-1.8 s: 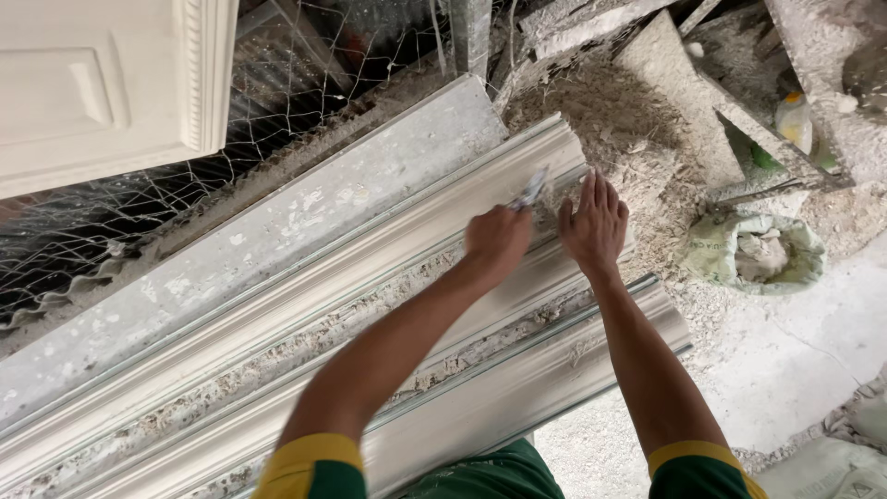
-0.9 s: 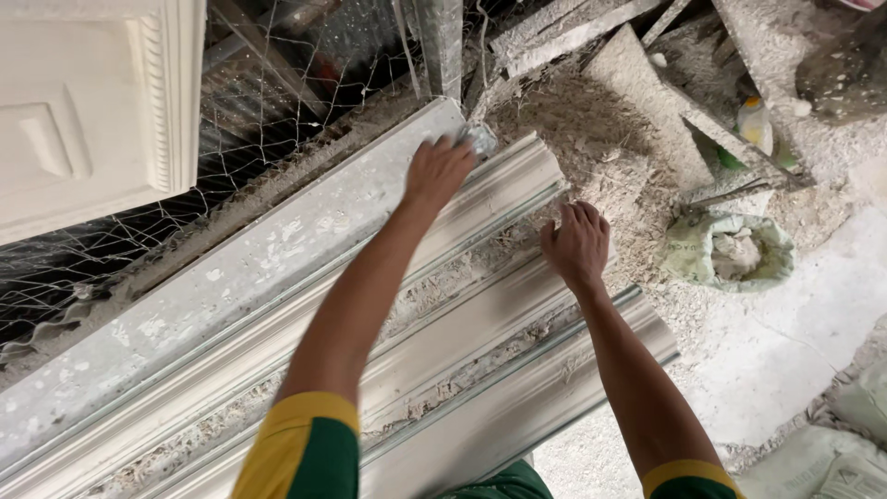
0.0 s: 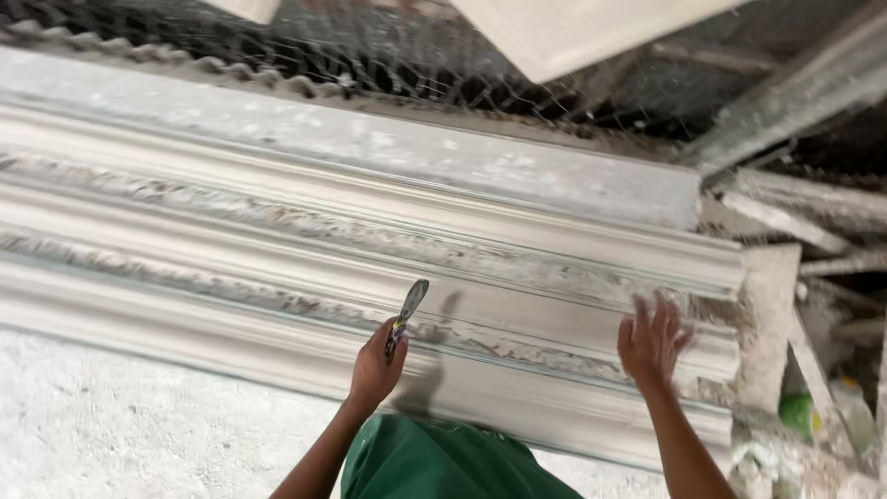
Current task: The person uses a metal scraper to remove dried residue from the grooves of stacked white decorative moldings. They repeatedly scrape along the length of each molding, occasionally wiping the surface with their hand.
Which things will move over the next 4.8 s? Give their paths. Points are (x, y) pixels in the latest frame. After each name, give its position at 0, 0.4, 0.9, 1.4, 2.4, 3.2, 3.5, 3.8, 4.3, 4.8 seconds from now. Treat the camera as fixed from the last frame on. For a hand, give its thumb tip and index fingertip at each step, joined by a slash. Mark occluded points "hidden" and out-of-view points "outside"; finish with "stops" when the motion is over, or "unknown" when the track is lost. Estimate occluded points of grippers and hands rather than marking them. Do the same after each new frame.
metal scraper with patterned handle: (406, 313) (302, 355) (101, 485) (54, 415) outside outside outside outside outside outside
left hand: (403, 337)/(396, 317) (307, 382)/(297, 362) outside/(115, 490) (52, 419)/(66, 423) outside outside outside outside outside outside
right hand: (627, 320)/(637, 300) (562, 302)/(590, 282) (216, 369)/(217, 359) (96, 368)/(94, 355) outside outside outside outside outside (81, 262)/(107, 246)

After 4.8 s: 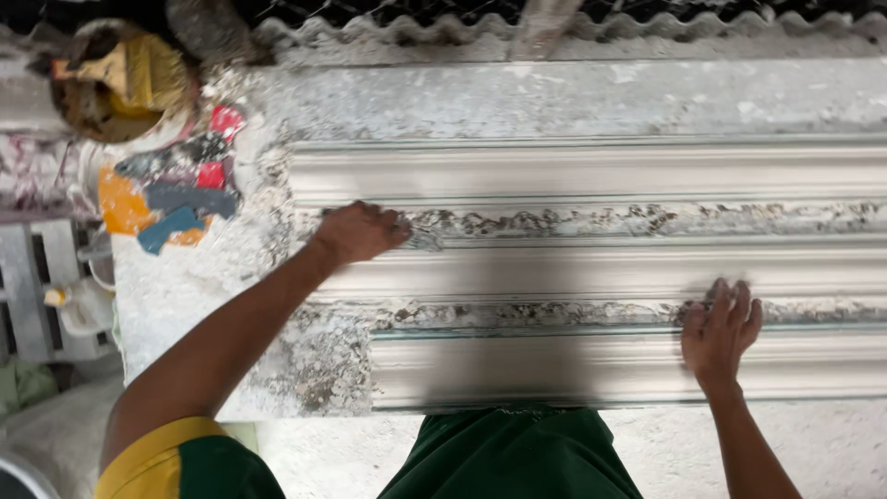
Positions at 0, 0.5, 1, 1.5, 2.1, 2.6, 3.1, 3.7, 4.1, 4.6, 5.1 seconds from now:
metal scraper with patterned handle: (413, 237) (549, 228) (688, 230) (782, 224) (811, 218) outside outside outside outside outside outside
left hand: (386, 239)/(404, 225) (534, 234)/(524, 225) (660, 229)/(663, 224) (759, 225)/(766, 221) (817, 232)/(784, 218) outside outside outside outside outside outside
right hand: (699, 306)/(721, 281) (728, 321)/(746, 295) (718, 319)/(737, 296) (685, 317)/(708, 293) outside outside outside outside outside outside outside

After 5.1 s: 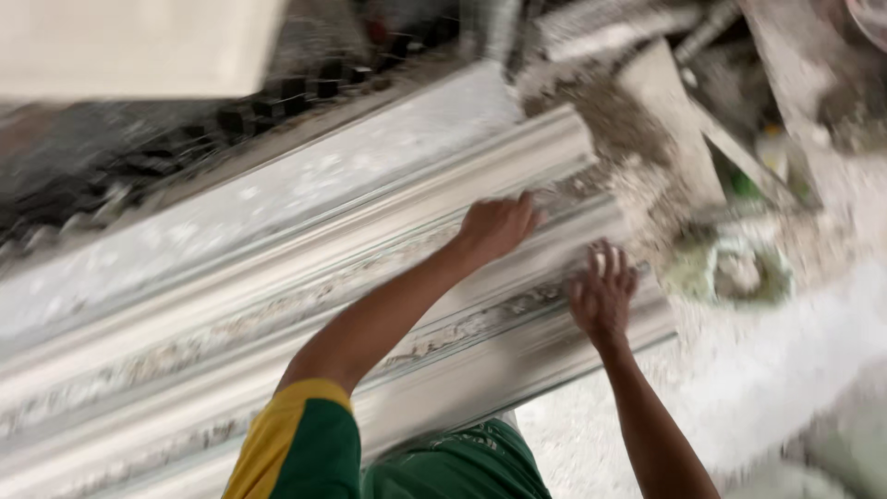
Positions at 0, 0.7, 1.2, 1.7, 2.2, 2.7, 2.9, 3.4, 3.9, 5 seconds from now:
metal scraper with patterned handle: (542, 202) outside outside outside outside outside outside outside outside outside
left hand: (538, 216)/(523, 200) outside outside outside outside outside outside outside outside outside
right hand: (575, 279)/(592, 248) (302, 395)/(304, 378) outside outside outside outside outside outside outside outside

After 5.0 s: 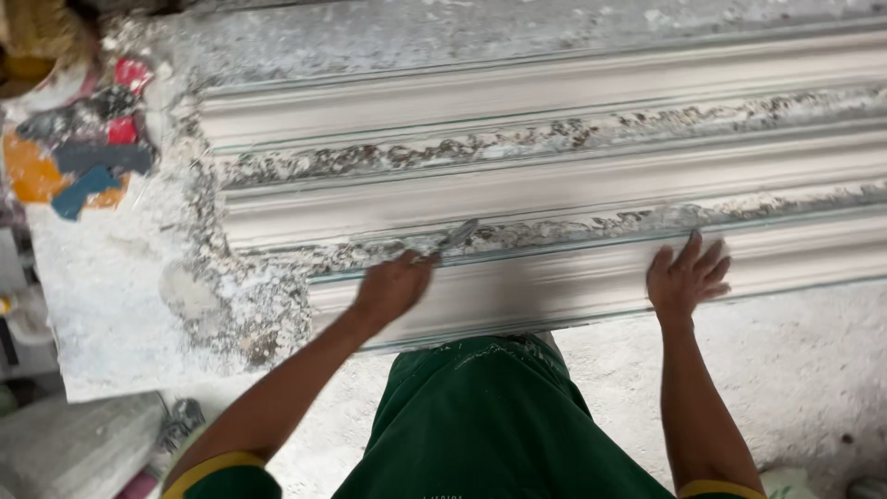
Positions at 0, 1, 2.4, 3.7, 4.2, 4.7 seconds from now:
metal scraper with patterned handle: (450, 241) (651, 218) (670, 211) (727, 199) outside (823, 190)
left hand: (429, 269)/(439, 258) (628, 251)/(631, 237) (649, 234)/(643, 206) (707, 223)/(708, 210) outside (800, 217)/(801, 203)
right hand: (668, 246)/(701, 231) (646, 258)/(688, 236) (784, 242)/(816, 224) (795, 245)/(834, 227) (766, 248)/(819, 224) (880, 262)/outside

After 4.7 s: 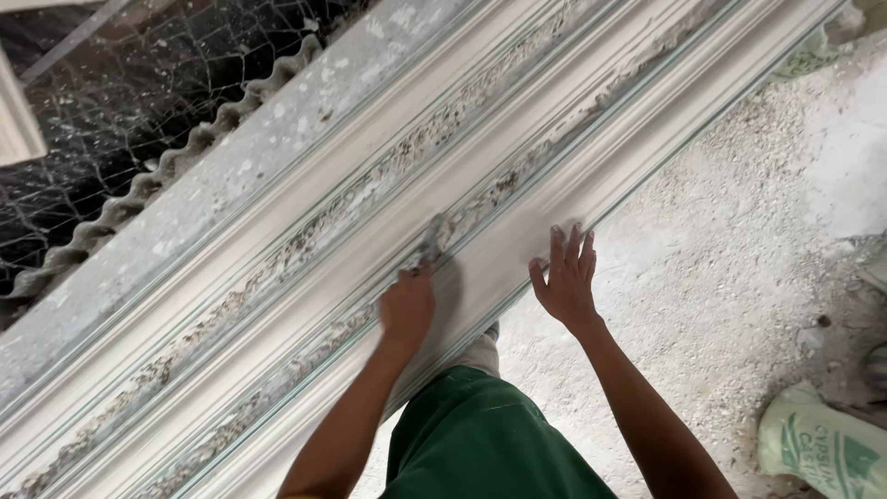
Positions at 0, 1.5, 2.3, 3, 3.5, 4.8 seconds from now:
metal scraper with patterned handle: (430, 245) (502, 196) (576, 128) (584, 118) stops
long white decorative molding: (388, 238) (388, 238) (388, 238) (388, 238) (455, 180) (457, 166)
left hand: (424, 281)/(425, 264) (502, 214)/(501, 207) (567, 161)/(571, 137) (574, 140)/(584, 113) (593, 141)/(586, 116) (582, 137)/(582, 121)
right hand: (531, 263)/(554, 227) (676, 79)/(684, 51) (681, 78)/(694, 42) outside outside outside

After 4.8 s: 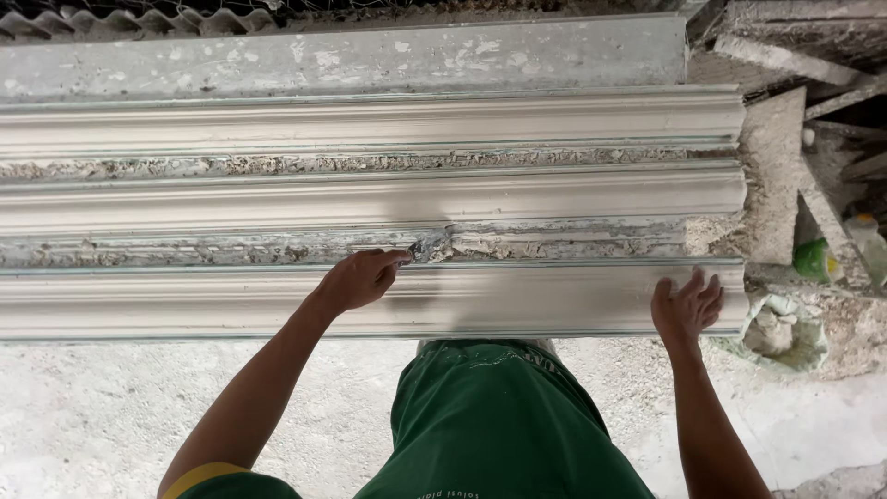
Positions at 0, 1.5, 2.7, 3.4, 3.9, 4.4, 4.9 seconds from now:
metal scraper with patterned handle: (419, 252) (474, 246) (442, 248) (602, 248) (682, 253) (692, 254) (648, 257)
left hand: (396, 270)/(410, 257) (437, 259)/(460, 249) (418, 255)/(442, 250) (579, 258)/(597, 252) (674, 268)/(680, 249) (688, 249)/(688, 248) (624, 257)/(627, 264)
right hand: (666, 280)/(702, 267) (670, 286)/(697, 278) (667, 292)/(696, 280) (668, 292)/(695, 282) (659, 290)/(700, 282) (646, 300)/(685, 292) (649, 304)/(686, 295)

